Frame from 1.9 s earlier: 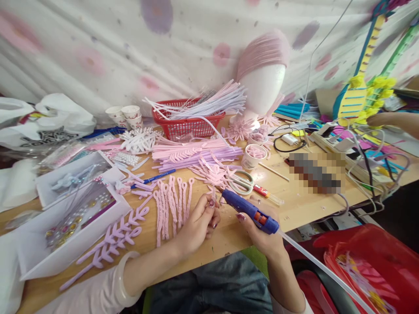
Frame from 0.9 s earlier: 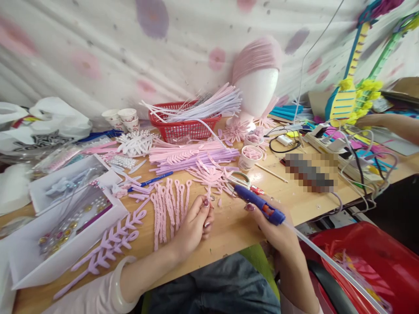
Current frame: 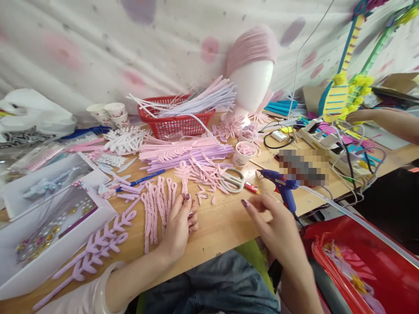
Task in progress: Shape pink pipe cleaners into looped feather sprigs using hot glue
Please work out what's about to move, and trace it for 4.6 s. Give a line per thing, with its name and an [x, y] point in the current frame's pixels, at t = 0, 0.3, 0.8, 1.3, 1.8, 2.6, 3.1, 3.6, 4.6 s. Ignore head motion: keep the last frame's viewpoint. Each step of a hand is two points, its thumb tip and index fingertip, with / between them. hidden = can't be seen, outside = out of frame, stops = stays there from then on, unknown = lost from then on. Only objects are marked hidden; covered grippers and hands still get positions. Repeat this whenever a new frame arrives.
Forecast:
pink pipe cleaner feather sprig: [185, 174] [184, 175] [185, 175] [190, 173] [188, 173] [189, 174] [188, 174] [187, 174] [203, 175]
short pink pipe cleaner piece: hidden hidden [205, 196] [206, 201] [209, 204] [215, 204] [211, 207] [209, 206] [206, 186]
left hand: [196, 194]/[190, 206] [197, 194]/[191, 204] [198, 193]/[197, 203] [203, 196]/[199, 207] [203, 198]/[199, 207] [198, 193]/[201, 205] [203, 197]/[197, 211] [203, 196]/[196, 211] [206, 199]/[208, 212]
right hand: [245, 202]/[249, 208] [207, 189]/[203, 194] [211, 196]/[211, 199] [210, 203]/[208, 204] [219, 200]/[220, 202] [224, 201]/[225, 205] [219, 202]/[220, 206] [218, 205]/[220, 209] [213, 184]/[213, 186]

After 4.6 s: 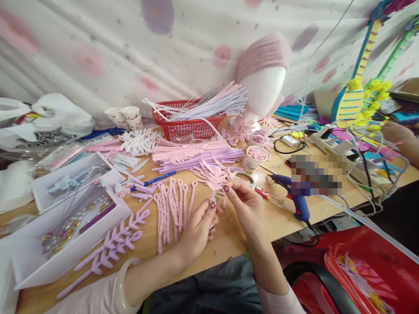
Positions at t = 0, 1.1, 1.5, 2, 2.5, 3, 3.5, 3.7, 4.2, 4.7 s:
right hand: [226, 187]/[225, 189] [230, 188]/[228, 192] [232, 188]/[231, 189] [227, 190]/[224, 189] [226, 190]/[223, 191] [227, 190]/[223, 191] [228, 189]/[224, 191] [230, 191]/[223, 193] [244, 198]/[242, 204] [303, 195]/[320, 196]

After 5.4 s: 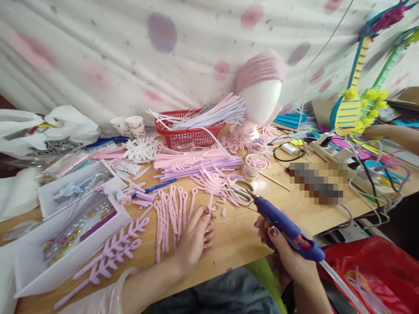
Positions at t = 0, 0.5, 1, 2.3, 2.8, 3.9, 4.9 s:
blue hot glue gun: [287, 230] [251, 224] [250, 224] hidden [293, 198] stops
pink pipe cleaner feather sprig: [212, 185] [214, 184] [214, 184] [201, 183] [193, 184] [201, 183] [209, 186]
left hand: [214, 208]/[212, 220] [214, 209]/[214, 220] [214, 209]/[216, 220] [209, 206]/[204, 220] [205, 205]/[200, 216] [214, 207]/[204, 223] [217, 212]/[206, 227]
right hand: [265, 224]/[261, 225] [239, 223]/[244, 236] [236, 222]/[249, 237] unknown

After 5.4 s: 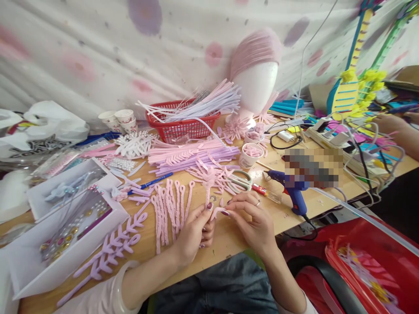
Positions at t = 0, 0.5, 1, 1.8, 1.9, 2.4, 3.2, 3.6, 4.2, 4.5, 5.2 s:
pink pipe cleaner feather sprig: [209, 179] [201, 176] [201, 177] [198, 176] [199, 176] [198, 177] [214, 178] stops
short pink pipe cleaner piece: [219, 210] [221, 208] [223, 212] [221, 212] [221, 212] [221, 210] [214, 193] stops
left hand: [213, 203]/[209, 220] [215, 203]/[209, 211] [216, 203]/[211, 210] [214, 203]/[207, 211] [214, 202]/[206, 211] [213, 202]/[206, 211] [215, 202]/[214, 214] stops
right hand: [229, 208]/[226, 210] [232, 209]/[231, 211] [232, 206]/[234, 215] [234, 209]/[232, 214] [232, 210]/[231, 214] [233, 210]/[232, 215] [224, 193]/[224, 194] stops

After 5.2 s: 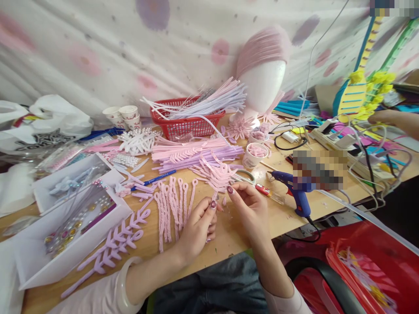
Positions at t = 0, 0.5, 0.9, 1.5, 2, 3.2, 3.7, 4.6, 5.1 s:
right hand: [230, 190]/[230, 191] [228, 192]/[227, 190] [226, 191]/[225, 191] [227, 190]/[227, 195] [229, 190]/[228, 198] [227, 191]/[225, 194] [228, 190]/[227, 195] [232, 191]/[229, 193] [246, 193]/[249, 210]

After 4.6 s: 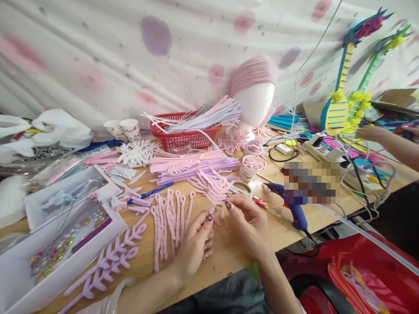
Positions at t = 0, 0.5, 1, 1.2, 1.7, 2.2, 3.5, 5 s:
blue hot glue gun: [292, 198] [292, 198] [292, 198] [292, 198] [325, 221] [256, 229] [248, 228] [290, 221]
right hand: [228, 205]/[226, 206] [243, 207]/[246, 224] [304, 219]/[301, 226] [288, 207]/[305, 210] [298, 213]/[297, 211] [242, 228]/[245, 238] [232, 228]/[242, 239] [274, 216]/[270, 220]

